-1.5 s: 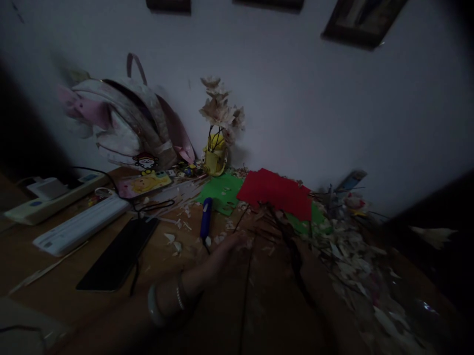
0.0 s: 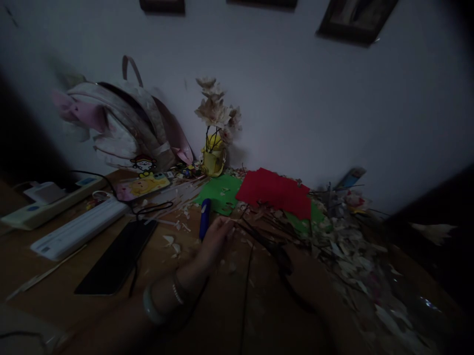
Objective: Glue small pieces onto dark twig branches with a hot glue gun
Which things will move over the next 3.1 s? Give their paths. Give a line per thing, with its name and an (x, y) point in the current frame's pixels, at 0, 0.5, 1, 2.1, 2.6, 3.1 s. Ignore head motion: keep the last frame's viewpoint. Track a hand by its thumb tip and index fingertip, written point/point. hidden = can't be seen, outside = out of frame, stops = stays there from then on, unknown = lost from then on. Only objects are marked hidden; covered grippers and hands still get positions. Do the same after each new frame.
black scissors: (278, 255) (277, 259) (275, 260) (277, 267) (293, 260) (314, 250)
small pale petal piece: (233, 225) (236, 228) (235, 230) (238, 232) (242, 238) (251, 238)
left hand: (236, 221)/(232, 225) (243, 229)/(239, 235) (245, 232)/(242, 238) (248, 232)/(244, 242) (244, 231)/(246, 243) (249, 240)/(256, 235)
right hand: (286, 266)/(279, 250) (279, 266)/(276, 259) (278, 268)/(272, 258) (275, 270)/(266, 255) unknown

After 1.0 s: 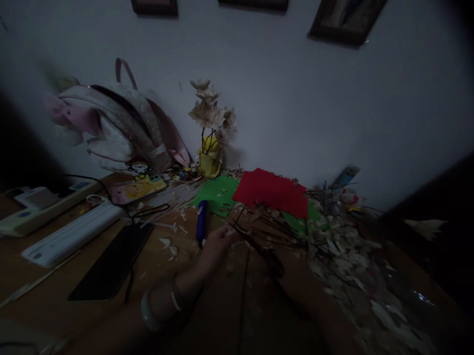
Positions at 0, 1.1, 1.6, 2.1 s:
black scissors: (272, 260) (273, 267) (289, 259) (308, 249)
small pale petal piece: (232, 231) (235, 233) (238, 239) (247, 239)
left hand: (241, 233)/(239, 239) (244, 233)/(240, 243) (240, 232)/(242, 244) (245, 241)/(253, 235)

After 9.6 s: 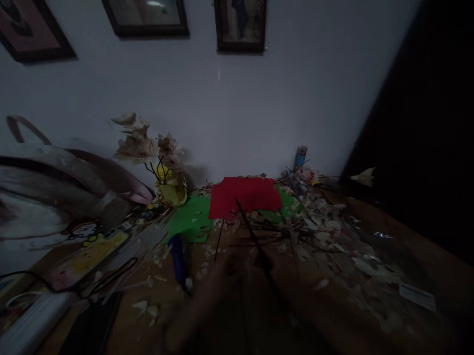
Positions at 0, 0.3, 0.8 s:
small pale petal piece: (249, 261) (245, 266) (241, 269)
left hand: (242, 274)/(246, 260) (244, 269)/(243, 260) (252, 268)/(245, 272)

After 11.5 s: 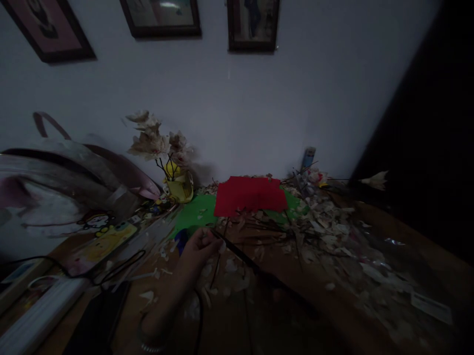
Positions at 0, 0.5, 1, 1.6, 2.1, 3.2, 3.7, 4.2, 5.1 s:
black scissors: hidden hidden (283, 245) (264, 247) (268, 245) stops
small pale petal piece: (221, 246) (221, 244) (220, 242) (244, 252) (256, 263) (259, 259) (258, 261) (255, 259) (253, 263)
thin dark twig: (245, 306) (245, 306) (245, 306) (245, 306) hidden (240, 294) (237, 296) (237, 290) (236, 278)
left hand: (224, 240)/(212, 240) (222, 239)/(210, 239) (222, 237)/(218, 234) (244, 252)/(240, 256) (257, 269)/(255, 275) (239, 268)/(240, 260) (240, 269)/(240, 272) unknown

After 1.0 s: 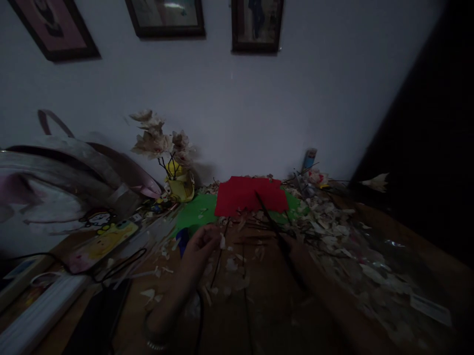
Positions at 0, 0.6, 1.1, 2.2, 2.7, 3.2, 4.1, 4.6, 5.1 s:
black scissors: (284, 246) (264, 247) (269, 245) stops
small pale petal piece: (221, 241) (245, 252) (256, 263) (260, 259) (258, 261) (255, 259) (253, 263) (252, 265) hidden
thin dark twig: (246, 306) (246, 306) hidden (240, 293) (237, 295) (237, 289) (237, 277) (239, 275) (235, 277)
left hand: (223, 236)/(219, 233) (245, 251)/(240, 256) (258, 268)/(255, 275) (239, 268)/(241, 260) (240, 269)/(240, 271) unknown
right hand: (270, 247)/(269, 243) (267, 252)/(268, 248) (257, 262)/(257, 267) (260, 259)/(260, 264) (257, 263)/(259, 267) (256, 261)/(258, 264) (252, 268)/(255, 272) (253, 270)/(254, 274) unknown

